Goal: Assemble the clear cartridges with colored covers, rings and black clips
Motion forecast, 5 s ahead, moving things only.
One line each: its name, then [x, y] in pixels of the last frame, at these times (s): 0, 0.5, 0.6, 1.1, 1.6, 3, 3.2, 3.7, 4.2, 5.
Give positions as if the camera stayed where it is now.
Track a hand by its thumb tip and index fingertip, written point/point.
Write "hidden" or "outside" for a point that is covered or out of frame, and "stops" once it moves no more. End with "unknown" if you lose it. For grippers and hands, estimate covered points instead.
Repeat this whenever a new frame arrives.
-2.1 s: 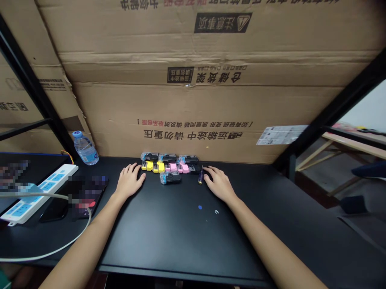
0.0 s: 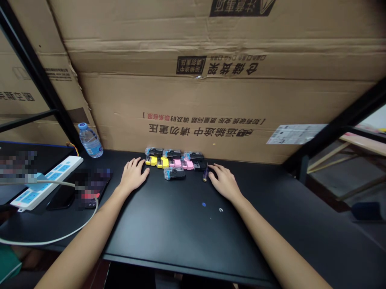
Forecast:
clear cartridge with black cover: [175, 173] [175, 173] [175, 173] [175, 173] [175, 173] [173, 178] [175, 177] [175, 173] [174, 182] [171, 187]
small purple screwdriver: [206, 173] [206, 173] [206, 173] [206, 173] [206, 173] [206, 173] [206, 173] [206, 173] [206, 173] [217, 176]
left hand: [147, 168]/[145, 160] [147, 168]/[145, 160] [147, 168]/[145, 160] [147, 168]/[145, 160] [146, 164]/[146, 157] [178, 181]/[181, 170] [174, 175]/[176, 166] [175, 179]/[172, 168] [176, 187]/[176, 179] [177, 197]/[165, 186]
right hand: [211, 172]/[208, 166] [210, 171]/[208, 166] [210, 171]/[208, 166] [210, 172]/[208, 166] [216, 168]/[211, 161] [180, 182]/[178, 170] [181, 180]/[179, 169] [185, 178]/[184, 171] [206, 171]/[202, 168] [212, 177]/[209, 174]

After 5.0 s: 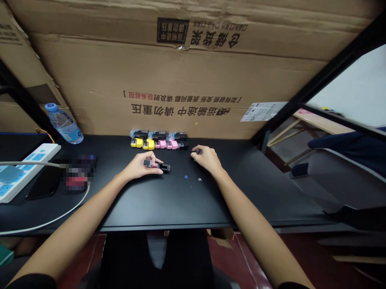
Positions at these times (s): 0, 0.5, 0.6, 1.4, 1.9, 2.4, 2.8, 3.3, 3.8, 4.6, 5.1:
small purple screwdriver: [197, 152] [195, 140] [191, 138] [153, 131] [151, 128] [155, 136] [157, 135] [160, 136] [165, 134] [165, 138] [167, 137]
left hand: [162, 173]/[152, 165] [162, 169]/[161, 161] [162, 167]/[161, 159] [163, 167]/[161, 162] [161, 165]/[160, 160] [159, 164]/[159, 158] [161, 166]/[161, 159] [161, 167]/[160, 159] [161, 166]/[160, 160] [161, 170]/[160, 161] [162, 172]/[161, 163]
right hand: [194, 154]/[192, 151] [193, 143]/[194, 137] [190, 139]/[190, 134] [174, 141]/[177, 150] [166, 146]/[174, 150] [165, 147]/[164, 152] [163, 149]/[162, 154] [162, 149]/[163, 156] [163, 148]/[164, 155] [162, 152]/[162, 158] [162, 151]/[162, 159]

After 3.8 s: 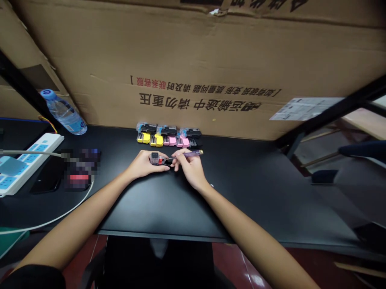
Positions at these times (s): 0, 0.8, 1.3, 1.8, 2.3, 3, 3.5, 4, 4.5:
small purple screwdriver: [187, 155] [185, 156] [185, 152] [184, 153] [183, 150] [187, 156] [185, 154] [177, 171] [190, 160]
left hand: [169, 169]/[168, 160] [168, 173]/[168, 161] [169, 176]/[169, 164] [171, 176]/[170, 165] [172, 177]/[171, 166] [169, 172]/[168, 160] [169, 172]/[168, 161] [167, 170]/[168, 160] [166, 165]/[164, 153]
right hand: [174, 150]/[174, 156] [172, 154]/[171, 159] [172, 153]/[171, 161] [170, 157]/[171, 163] [172, 152]/[171, 160] [173, 158]/[172, 163] [173, 157]/[171, 163] [167, 167]/[169, 174] [177, 155]/[173, 162]

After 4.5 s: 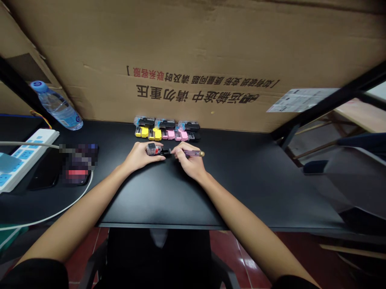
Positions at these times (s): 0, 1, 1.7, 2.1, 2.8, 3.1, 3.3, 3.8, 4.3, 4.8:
clear cartridge with black cover: [158, 150] [156, 149] [158, 149] [165, 159] [147, 141] [144, 140] [146, 142] [148, 144] stops
small purple screwdriver: [189, 153] [177, 152] [194, 144] [185, 153] [183, 155] [169, 163] [170, 164] [169, 160] [169, 161] [165, 160]
left hand: [165, 158]/[163, 147] [163, 154]/[162, 146] [164, 157]/[163, 148] [171, 166]/[171, 159] [149, 133]/[151, 135] [146, 130]/[148, 133] [149, 132]/[150, 135] [151, 134]/[151, 136] stops
right hand: [176, 148]/[172, 155] [167, 152]/[165, 153] [180, 142]/[180, 144] [175, 147]/[174, 148] [172, 150]/[170, 150] [163, 157]/[160, 158] [163, 158]/[160, 159] [161, 158]/[159, 155] [160, 156]/[158, 155] [158, 159]/[155, 156]

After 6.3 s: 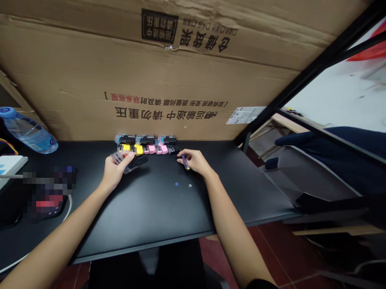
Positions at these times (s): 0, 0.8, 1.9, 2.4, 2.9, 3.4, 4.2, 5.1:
clear cartridge with black cover: [131, 161] [136, 165] [143, 170] [148, 174] [149, 172] [149, 174] [150, 174] [151, 170]
small purple screwdriver: [185, 161] [188, 156] [181, 161] [169, 167] [167, 166] [167, 167] [165, 164] [172, 164]
left hand: [134, 153]/[133, 156] [140, 158]/[140, 159] [145, 175]/[142, 170] [150, 182]/[145, 178] [151, 182]/[143, 180] [150, 185]/[144, 182] [151, 184]/[147, 180] [147, 175]/[141, 175]
right hand: [176, 160]/[179, 158] [180, 157]/[181, 155] [174, 150]/[171, 162] [159, 157]/[159, 171] [158, 156]/[158, 168] [157, 157]/[158, 171] [155, 158]/[156, 170] [164, 157]/[164, 167]

